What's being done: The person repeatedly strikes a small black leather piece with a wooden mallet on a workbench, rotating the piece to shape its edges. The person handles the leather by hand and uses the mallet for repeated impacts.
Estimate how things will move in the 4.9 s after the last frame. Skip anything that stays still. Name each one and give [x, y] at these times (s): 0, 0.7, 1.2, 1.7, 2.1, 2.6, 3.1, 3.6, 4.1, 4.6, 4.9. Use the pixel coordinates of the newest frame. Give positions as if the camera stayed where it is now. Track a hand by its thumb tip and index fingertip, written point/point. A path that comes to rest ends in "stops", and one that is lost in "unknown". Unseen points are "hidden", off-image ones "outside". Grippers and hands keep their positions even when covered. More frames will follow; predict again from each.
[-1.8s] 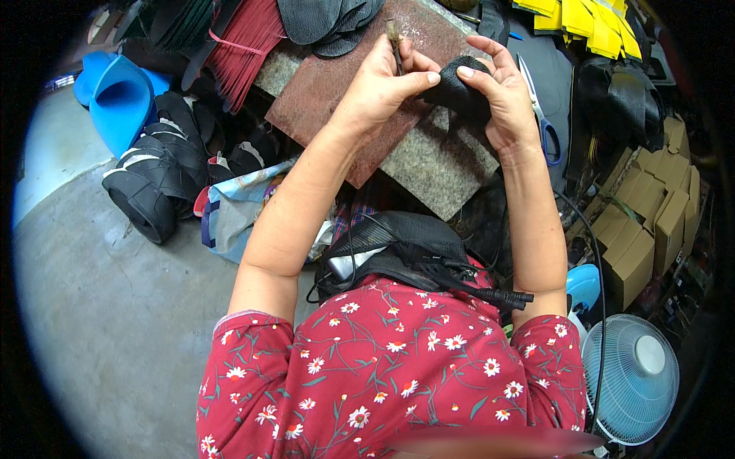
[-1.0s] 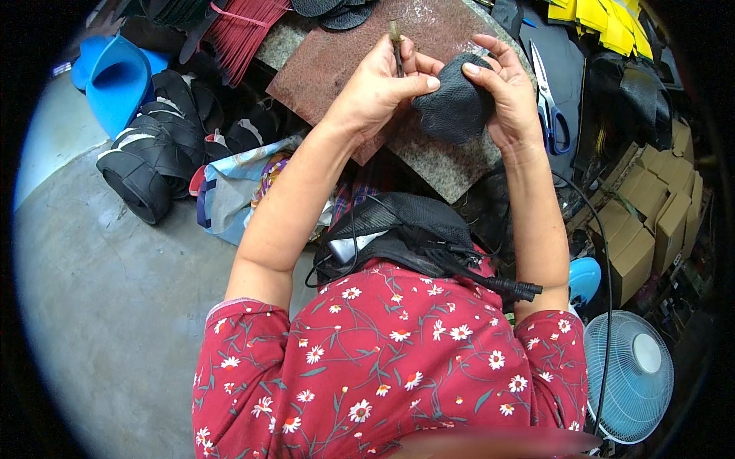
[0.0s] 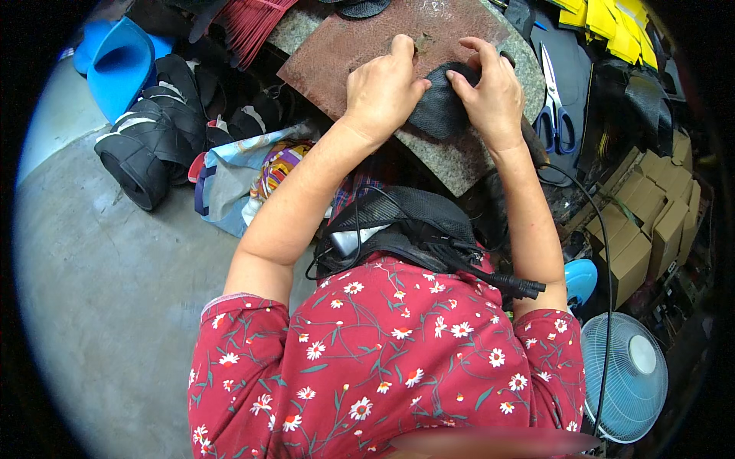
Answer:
wooden-handled hammer: [531, 133] [528, 93] [490, 98] [489, 97] [488, 96] [518, 98] [483, 97] [487, 96] [576, 109] [510, 96] [514, 95]
small slender awl-like tool: [420, 45] [422, 42] [385, 34] [404, 46] [405, 44] [401, 40] [397, 36] [412, 37] [424, 39] [414, 34] [415, 34]
left hand: [426, 82]/[405, 57] [427, 81]/[403, 55] [424, 58]/[394, 43] [422, 58]/[422, 53] [421, 55]/[421, 50] [442, 64]/[441, 56] [419, 46]/[420, 44] [426, 50]/[425, 46] stops
right hand: [453, 74]/[465, 44] [523, 107]/[531, 95] [489, 111]/[499, 88] unknown

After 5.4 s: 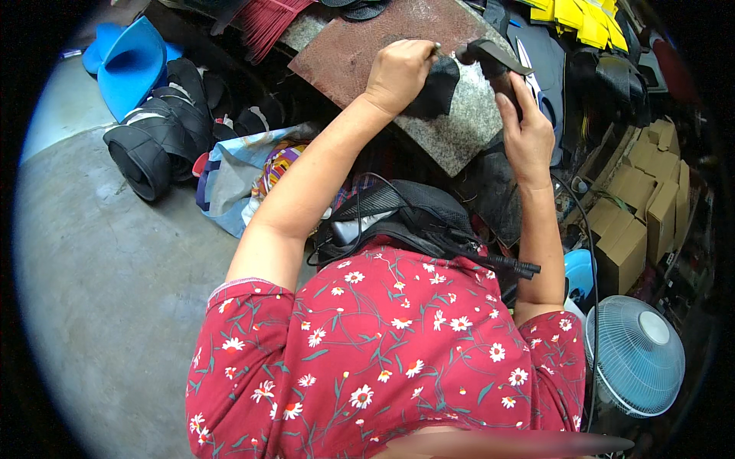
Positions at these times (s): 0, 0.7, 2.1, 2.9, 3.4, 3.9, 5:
black leather piece: [438, 87] [448, 78] [455, 99] [452, 93] [421, 100] [423, 97] [416, 100]
wooden-handled hammer: [501, 83] [493, 102] hidden hidden [495, 94] [490, 99] [465, 99]
small slender awl-like tool: [436, 48] hidden [403, 55] [396, 54] [392, 57] [388, 55] [370, 56]
left hand: [435, 58]/[431, 51] [437, 78]/[416, 56] [437, 83]/[419, 68] [429, 78]/[409, 65] [400, 81]/[385, 65] [403, 80]/[382, 64] [383, 66]/[381, 63]
right hand: [496, 96]/[507, 75] [494, 125]/[501, 93] [463, 69]/[454, 68] [455, 75]/[454, 65] [427, 84]/[443, 55] [476, 104]/[490, 79] [467, 111]/[475, 88]

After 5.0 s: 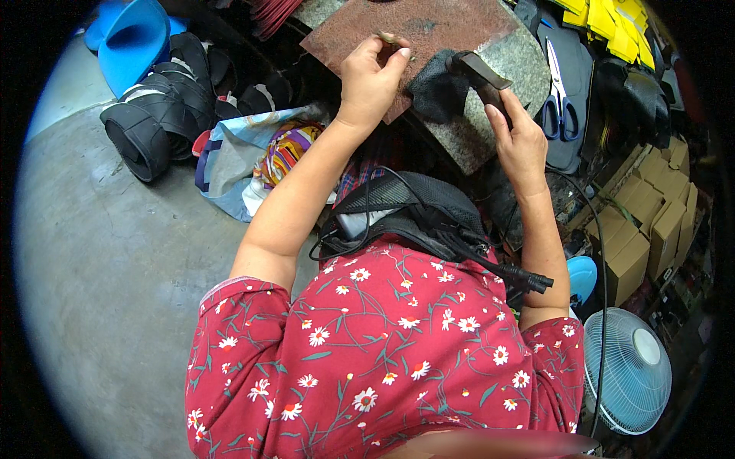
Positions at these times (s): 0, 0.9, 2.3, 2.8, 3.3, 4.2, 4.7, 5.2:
black leather piece: [436, 90] [393, 70] [501, 32] [505, 35] [512, 47] [513, 50] [515, 56] [514, 50]
wooden-handled hammer: [488, 94] [530, 89] [555, 48] [546, 64] [566, 63] stops
small slender awl-like tool: [392, 40] [347, 74] outside outside outside outside outside outside
left hand: [405, 51]/[402, 47] [367, 84]/[357, 71] [487, 13]/outside [491, 22]/[481, 1] [504, 24]/[494, 4] [511, 24]/[495, 5] stops
right hand: [489, 107]/[499, 84] [509, 98]/[512, 94] [530, 78]/[542, 64] [531, 84]/[544, 65] [526, 28]/[528, 16] [528, 22]/[526, 21] [532, 26]/[530, 24] [525, 23]/[525, 22]

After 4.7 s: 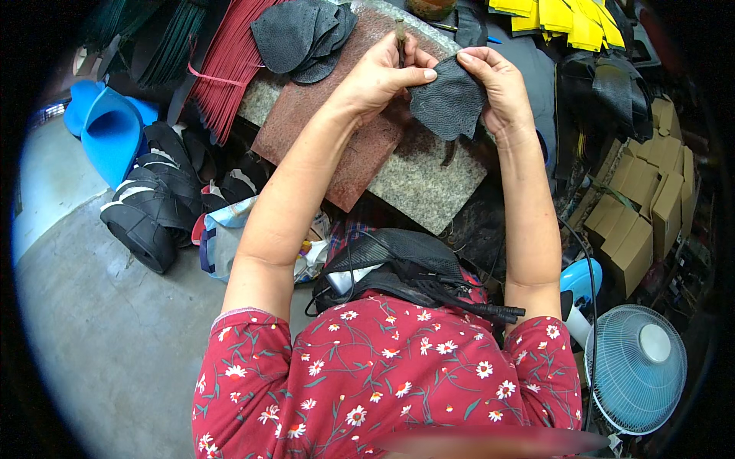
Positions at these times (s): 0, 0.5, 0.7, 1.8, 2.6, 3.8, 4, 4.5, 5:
black leather piece: [447, 100] [448, 87] [447, 83] [438, 76] [441, 75] [467, 80] [464, 80] [455, 81] [456, 85]
wooden-handled hammer: [479, 147] [479, 147] [479, 147] [479, 147] [479, 147] [574, 102] [524, 98] [501, 91] [504, 92]
small slender awl-like tool: [401, 44] [410, 27] [428, 29] [401, 11] [422, 30] [466, 36] [457, 35] [427, 26] [442, 30]
left hand: [434, 75]/[416, 55] [439, 64]/[416, 47] [438, 62]/[415, 40] [429, 33]/[410, 28] [433, 39]/[435, 37] [462, 50]/[458, 43] [458, 48]/[455, 39] [441, 35]/[441, 36] [453, 45]/[449, 41]
right hand: [461, 55]/[459, 52] [455, 48]/[456, 46] [451, 46]/[457, 42] [448, 87]/[448, 65] [445, 92]/[442, 68] [557, 108]/[563, 86] [522, 104]/[532, 86] [503, 103]/[510, 87] [506, 103]/[512, 87]

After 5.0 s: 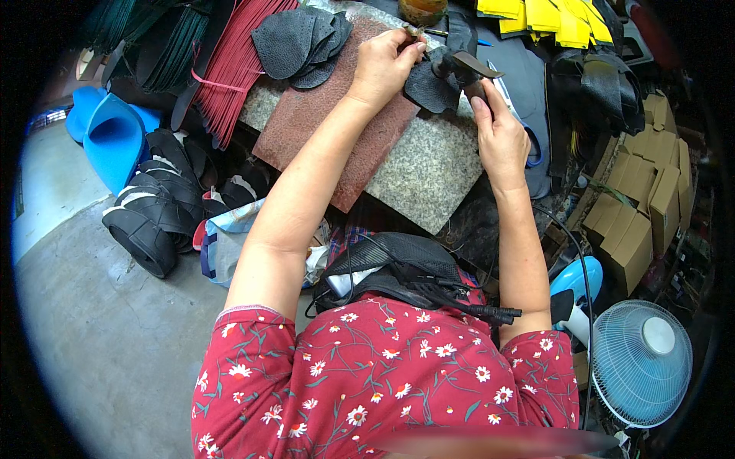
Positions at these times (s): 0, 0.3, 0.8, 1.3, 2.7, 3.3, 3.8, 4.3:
black leather piece: [428, 86] [444, 80] [432, 80] [438, 80] [442, 81] [445, 79] [445, 76] [445, 66]
wooden-handled hammer: [473, 90] [553, 82] [476, 91] [483, 101] [471, 157] [471, 157] [471, 157] [497, 122]
small slender awl-like tool: [413, 33] [442, 41] [399, 26] [421, 39] [414, 30] [427, 28] [394, 22] [410, 32]
left hand: [424, 47]/[420, 44] [438, 54]/[436, 46] [414, 38]/[413, 40] [423, 67]/[410, 52] [424, 61]/[423, 44] [426, 58]/[416, 38] [420, 29]/[397, 23] [426, 43]/[424, 36]
right hand: [477, 100]/[483, 84] [531, 96]/[540, 72] [479, 100]/[486, 82] [480, 114]/[488, 94] [450, 53]/[452, 41] [448, 50]/[455, 37] [463, 123]/[480, 101] [491, 134]/[502, 116]

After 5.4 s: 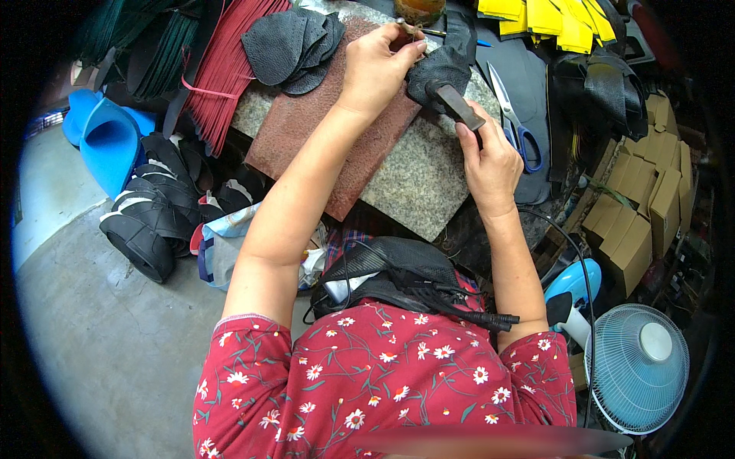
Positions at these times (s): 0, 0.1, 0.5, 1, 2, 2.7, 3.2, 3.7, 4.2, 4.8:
black leather piece: [434, 76] [435, 75] [435, 74] [445, 82] [433, 83] [449, 82] [430, 77] [436, 77] [438, 75] [454, 72]
wooden-handled hammer: [463, 117] [464, 116] [464, 114] [583, 108] [472, 100] [509, 81] [470, 95] [474, 98] [452, 161] [454, 158]
small slender awl-like tool: [408, 31] [410, 34] [404, 31] [441, 43] [413, 33] [442, 44] [384, 20] [412, 36] [407, 37] [395, 37]
left hand: [422, 46]/[417, 39] [424, 48]/[420, 42] [418, 44]/[418, 39] [438, 55]/[435, 46] [425, 47]/[423, 43] [443, 59]/[439, 48] [400, 28]/[396, 29] [421, 66]/[406, 48] [414, 60]/[403, 43] [430, 61]/[413, 46]
right hand: [461, 128]/[469, 101] [461, 128]/[469, 101] [462, 125]/[471, 102] [554, 103]/[552, 89] [468, 107]/[479, 98] [497, 86]/[505, 77] [467, 106]/[478, 100] [470, 107]/[478, 99] [454, 164]/[459, 140] [462, 58]/[463, 51]

